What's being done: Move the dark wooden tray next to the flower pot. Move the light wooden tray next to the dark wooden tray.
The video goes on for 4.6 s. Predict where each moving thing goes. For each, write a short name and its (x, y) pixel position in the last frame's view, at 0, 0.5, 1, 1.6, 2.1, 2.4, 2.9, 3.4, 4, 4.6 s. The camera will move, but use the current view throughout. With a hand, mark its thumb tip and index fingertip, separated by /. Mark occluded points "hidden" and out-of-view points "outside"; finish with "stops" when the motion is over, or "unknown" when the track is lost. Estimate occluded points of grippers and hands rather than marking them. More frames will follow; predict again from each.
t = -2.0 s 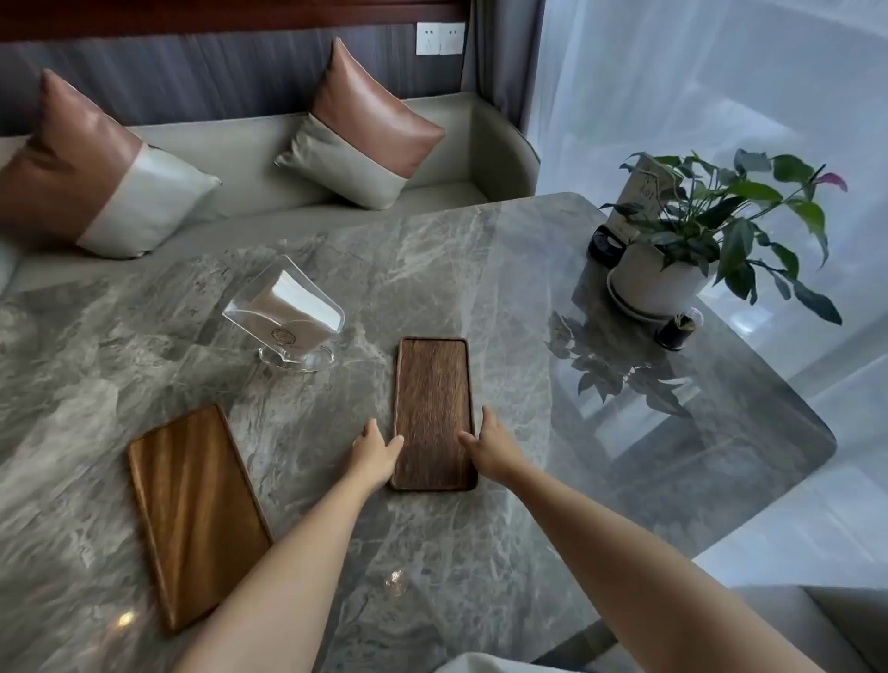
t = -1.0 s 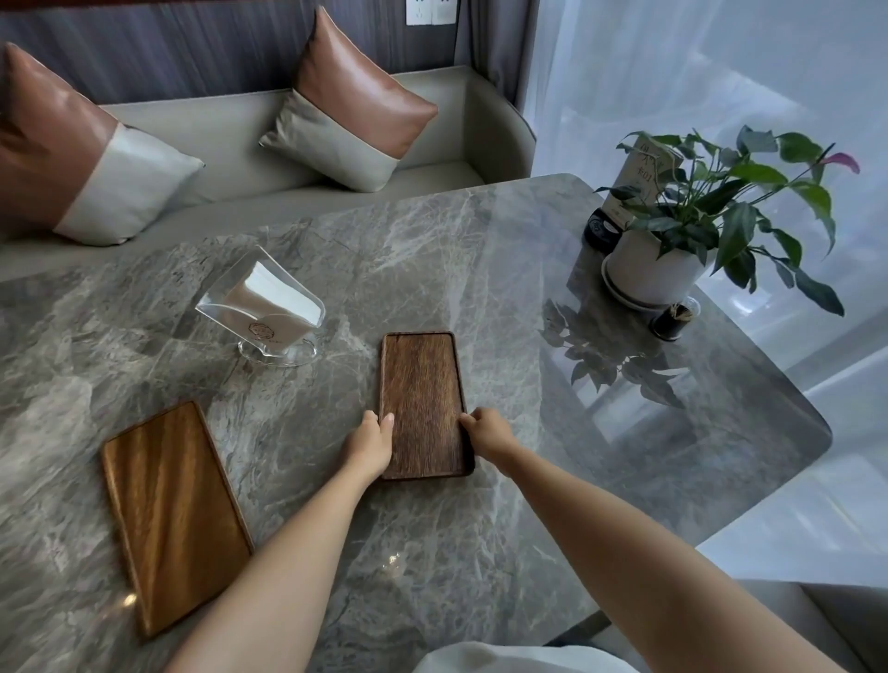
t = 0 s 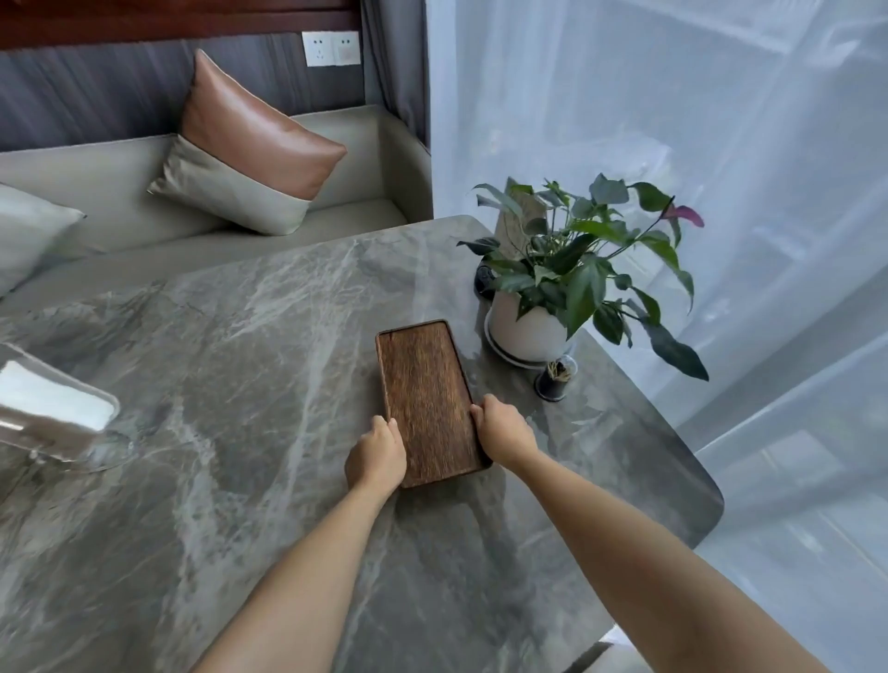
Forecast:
dark wooden tray: (430, 402) (463, 386) (460, 377) (463, 374) stops
left hand: (389, 414)/(386, 438) (432, 397)/(423, 415) (435, 389)/(425, 404) (444, 385)/(429, 394) (444, 380)/(427, 384) (420, 379)/(395, 357) (213, 440)/(179, 396) outside outside outside
right hand: (474, 401)/(482, 416) (507, 383)/(514, 396) (511, 378)/(512, 378) (520, 377)/(515, 374) (520, 376)/(516, 370) (467, 361)/(484, 336) (263, 398)/(291, 337) outside/(26, 440) outside outside/(2, 671)

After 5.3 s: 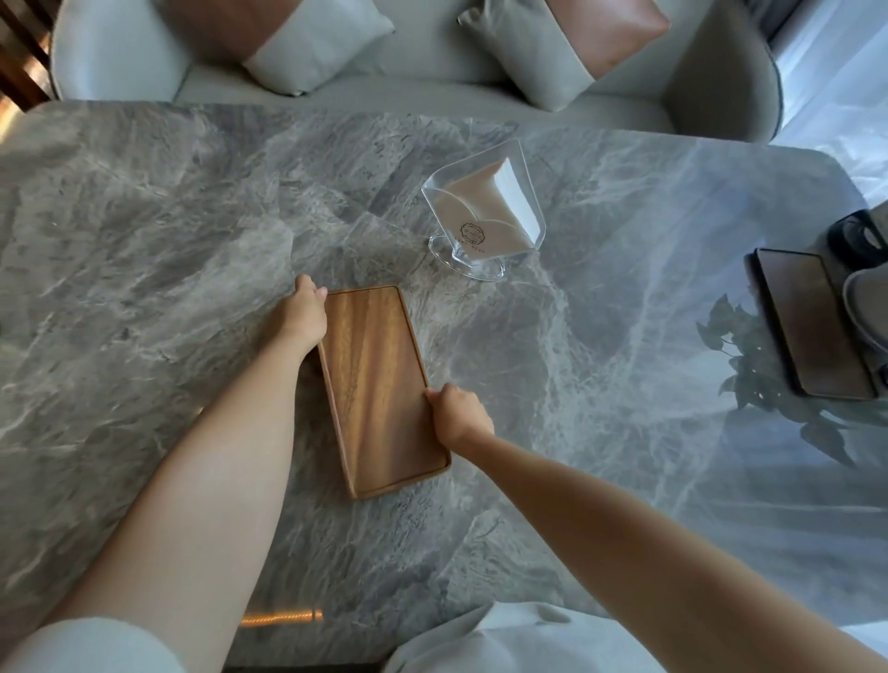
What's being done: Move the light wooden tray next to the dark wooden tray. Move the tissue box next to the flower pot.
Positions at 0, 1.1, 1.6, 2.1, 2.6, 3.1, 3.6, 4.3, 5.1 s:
light wooden tray: (380, 389) (709, 390) (735, 331) (722, 316) (721, 316) (728, 312) (742, 320) (749, 315) (749, 315)
left hand: (318, 283)/(313, 297) (645, 282)/(627, 298) (687, 234)/(658, 247) (691, 227)/(659, 237) (697, 229)/(663, 231) (708, 253)/(675, 235) (718, 262)/(689, 236) (714, 221)/(702, 180) (536, 163)/(493, 74)
right hand: (431, 384)/(440, 406) (772, 389)/(792, 427) (804, 367)/(803, 385) (791, 345)/(781, 356) (787, 357)/(770, 360) (797, 352)/(784, 343) (808, 360)/(796, 346) (796, 309)/(809, 304) (583, 204)/(622, 147)

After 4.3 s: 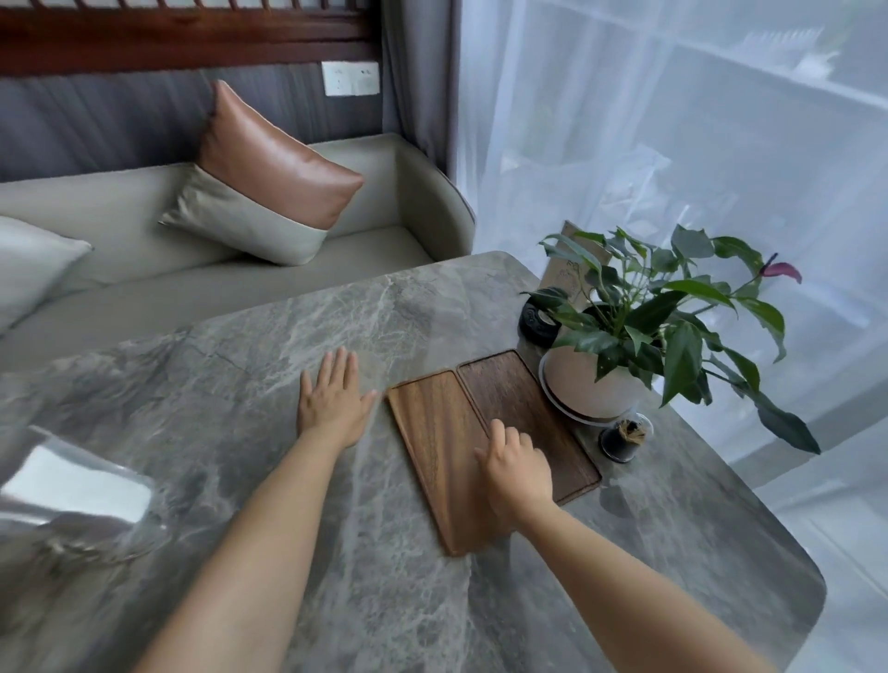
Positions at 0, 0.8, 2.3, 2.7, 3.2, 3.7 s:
clear acrylic tissue box: (76, 495) (76, 495) (312, 469) (578, 465) (772, 503) (797, 498)
left hand: (372, 382)/(348, 344) (29, 465)/outside (271, 489)/(264, 421) (538, 484)/(527, 427) (746, 504)/(723, 442) (772, 490)/(751, 439)
right hand: (476, 442)/(495, 423) (113, 488)/(159, 396) (346, 505)/(362, 415) (616, 512)/(634, 429) (826, 553)/(844, 485) (848, 550)/(867, 496)

